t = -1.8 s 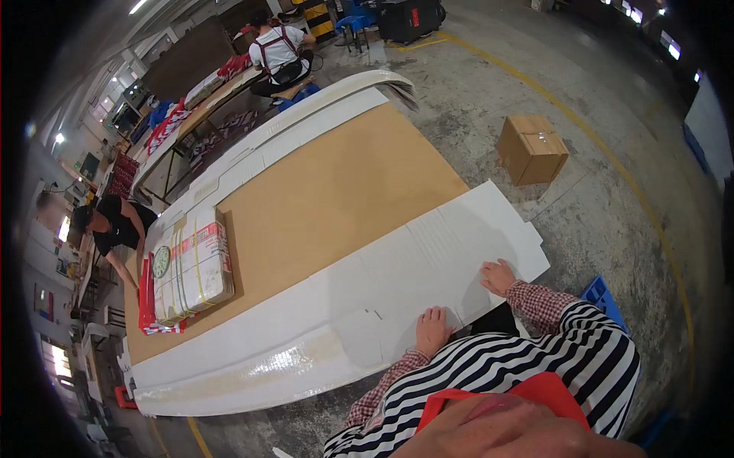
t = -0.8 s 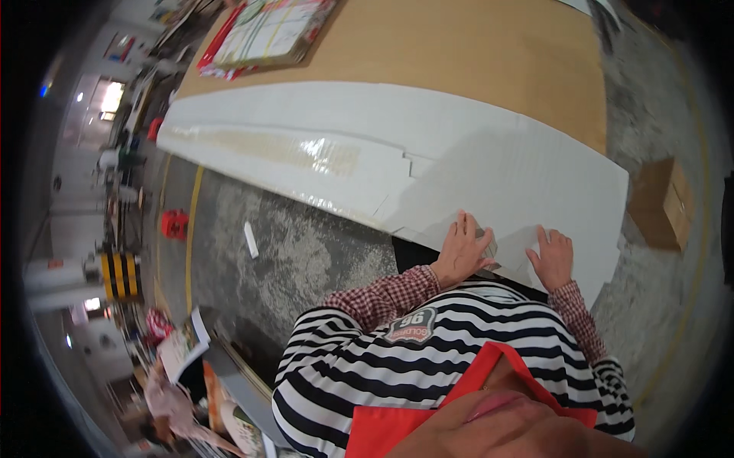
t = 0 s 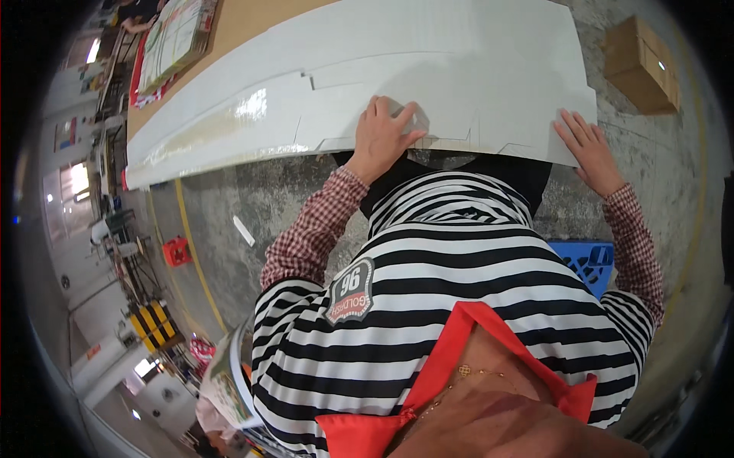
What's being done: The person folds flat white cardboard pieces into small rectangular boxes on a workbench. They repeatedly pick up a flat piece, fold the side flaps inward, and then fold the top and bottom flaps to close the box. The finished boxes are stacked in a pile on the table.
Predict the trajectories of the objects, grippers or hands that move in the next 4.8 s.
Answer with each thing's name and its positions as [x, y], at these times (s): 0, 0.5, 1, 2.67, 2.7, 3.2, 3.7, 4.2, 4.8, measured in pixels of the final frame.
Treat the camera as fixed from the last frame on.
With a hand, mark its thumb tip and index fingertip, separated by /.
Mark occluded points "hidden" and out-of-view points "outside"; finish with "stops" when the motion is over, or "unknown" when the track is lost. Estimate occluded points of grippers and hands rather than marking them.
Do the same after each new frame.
red and white carton blank: [482, 82] [476, 94] [482, 72] [462, 65] [469, 64] [450, 22] [438, 18] [425, 27] [421, 27]
left hand: [421, 132]/[416, 105] [458, 157]/[468, 120] [509, 118]/[505, 109] [508, 133]/[514, 79] [509, 133]/[516, 78] [397, 100]/[383, 62] [363, 56]/[359, 47] [327, 101]/[325, 76] [293, 80]/[283, 86]
right hand: [581, 169]/[556, 120] [588, 158]/[571, 134] [602, 129]/[602, 119] [592, 109]/[592, 80] [592, 108]/[589, 78] [461, 53]/[427, 26] [434, 55]/[428, 21] [362, 72]/[349, 55] [359, 78]/[347, 60]

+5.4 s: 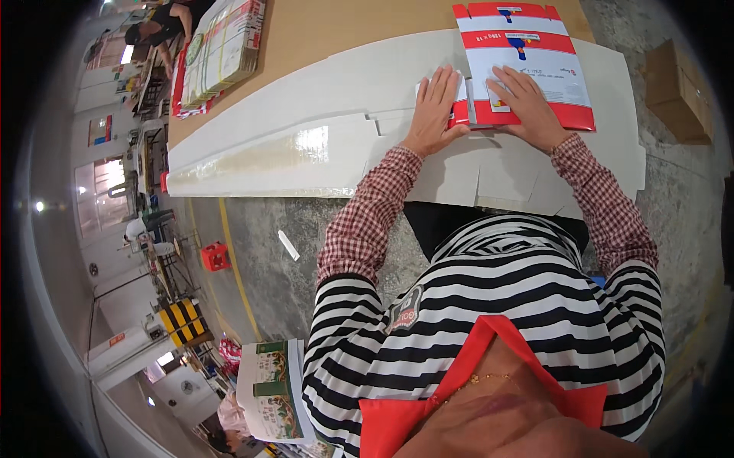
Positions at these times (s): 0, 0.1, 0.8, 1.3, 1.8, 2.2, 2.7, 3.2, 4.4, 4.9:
red and white carton blank: [518, 69] [518, 69] [515, 70] [507, 67] [505, 68] [480, 41] outside [287, 14] [264, 25] [264, 25]
left hand: [476, 135]/[455, 74] [479, 134]/[457, 76] [478, 113]/[471, 83] [456, 99]/[449, 69] [487, 109]/[468, 76] [464, 84]/[445, 54] [478, 129]/[456, 97] [515, 168]/[497, 130] [503, 172]/[485, 127] [510, 172]/[493, 125]
right hand: [502, 126]/[490, 81] [501, 126]/[492, 80] [491, 146]/[491, 92] [551, 108]/[555, 82] [571, 113]/[581, 91] [477, 89]/[487, 69] outside [315, 14]/[316, 3] [334, 58]/[332, 36] [351, 48]/[349, 26]

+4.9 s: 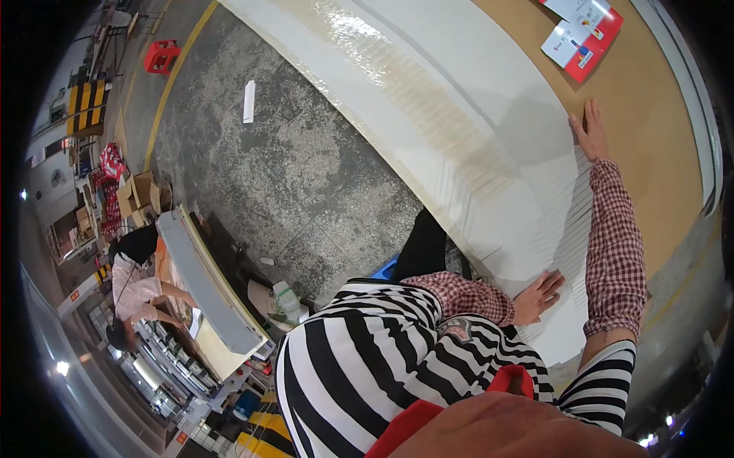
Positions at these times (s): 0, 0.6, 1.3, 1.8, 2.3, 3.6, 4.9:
red and white carton blank: [583, 25] [583, 25] [583, 25] [583, 25] [583, 25] [583, 25] [573, 9]
left hand: [539, 323]/[560, 296] [546, 239]/[569, 219] outside outside outside outside [424, 140]/[458, 111]
right hand: [571, 116]/[589, 99] [590, 102]/[595, 97] outside outside unknown

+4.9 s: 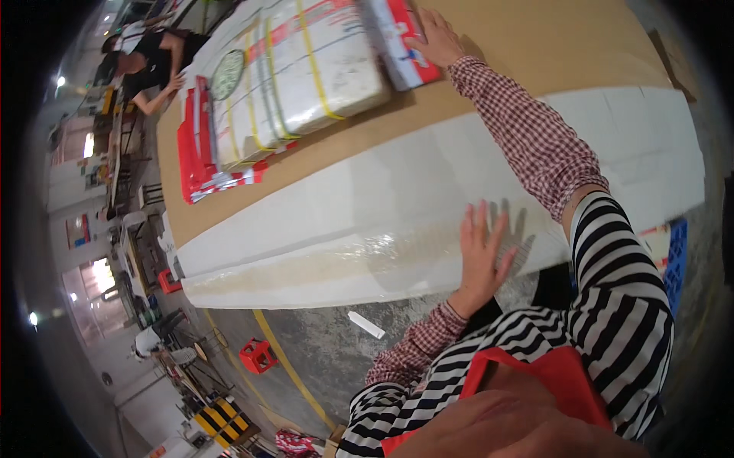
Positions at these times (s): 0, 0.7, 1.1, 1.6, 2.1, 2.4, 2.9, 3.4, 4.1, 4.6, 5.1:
red and white carton blank: [401, 40] [385, 38] stops
red and white carton blank: hidden [637, 146] [637, 146] [637, 146] [637, 146] [637, 146] [637, 146] [637, 146] [642, 141] [619, 132] [641, 137]
left hand: [508, 244]/[500, 211] [634, 222]/[635, 192] [629, 225]/[628, 195] [635, 225]/[636, 196] [637, 220]/[635, 192] [645, 215]/[638, 188] [645, 192]/[633, 184] [639, 196]/[631, 186] [668, 199]/[662, 173] [670, 169]/[670, 163] [668, 195]/[673, 164]
right hand: [407, 40]/[420, 9] [681, 174]/[674, 158] [674, 177]/[668, 165] [672, 187]/[669, 164] [671, 181]/[667, 160] [675, 180]/[669, 160] [678, 188]/[673, 164] [692, 200]/[684, 164] [694, 175]/[689, 166] [693, 158]/[691, 150] [685, 170]/[676, 150]

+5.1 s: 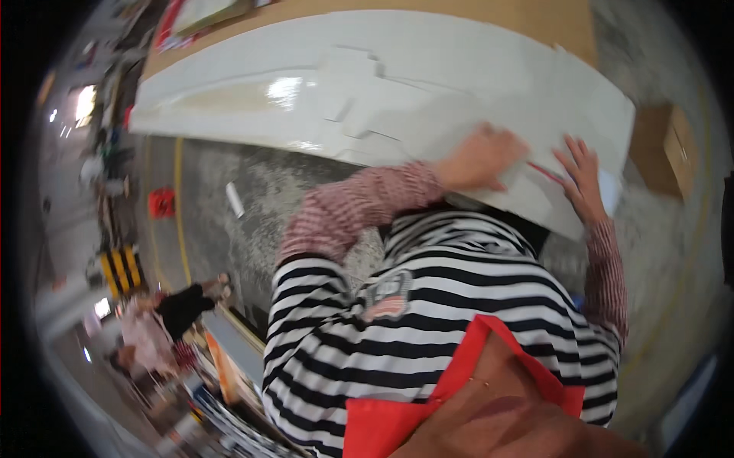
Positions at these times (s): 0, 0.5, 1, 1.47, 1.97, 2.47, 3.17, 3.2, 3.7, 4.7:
red and white carton blank: [516, 120] [530, 126] [511, 113] [473, 64] [481, 65] [473, 61] [457, 58] [457, 56] [468, 53] [469, 63]
left hand: [502, 191]/[526, 150] [523, 185]/[533, 148] [542, 202]/[558, 143] [422, 136]/[418, 95] [404, 88]/[397, 81] [397, 122]/[397, 89] [350, 77]/[321, 63] [349, 76]/[313, 66] [356, 68]/[349, 72] [416, 110]/[409, 65]
right hand: [559, 181]/[558, 150] [554, 185]/[561, 151] [656, 202]/[658, 179] [499, 110]/[479, 80] [495, 117]/[491, 85] [435, 97]/[417, 76] [425, 98]/[410, 75] [427, 97]/[412, 74] [435, 91]/[416, 69] [435, 118]/[440, 72]

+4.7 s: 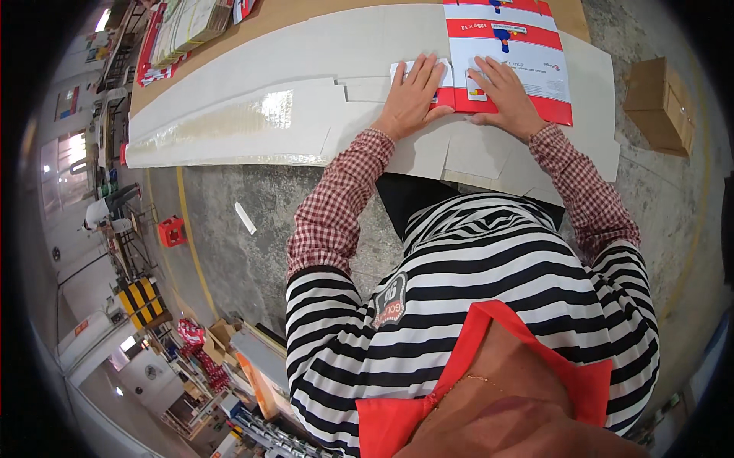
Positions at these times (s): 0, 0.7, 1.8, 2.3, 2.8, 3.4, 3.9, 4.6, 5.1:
red and white carton blank: [502, 60] [494, 56] outside outside stops
red and white carton blank: hidden hidden [497, 110] [497, 110] [497, 110] [504, 98] [521, 108] [527, 107] [544, 98]
left hand: [453, 110]/[440, 65] [441, 94]/[441, 66] [420, 79]/[388, 55] [439, 80]/[406, 52] [417, 75]/[406, 56] [502, 156]/[512, 139] [542, 155]/[549, 130] [529, 175]/[542, 142] [561, 199]/[578, 136]
right hand: [473, 116]/[472, 69] [526, 98]/[534, 73] outside outside [582, 214]/[569, 151] [594, 186]/[591, 167] [574, 164]/[589, 124] [558, 174]/[562, 135] [607, 133]/[616, 116]

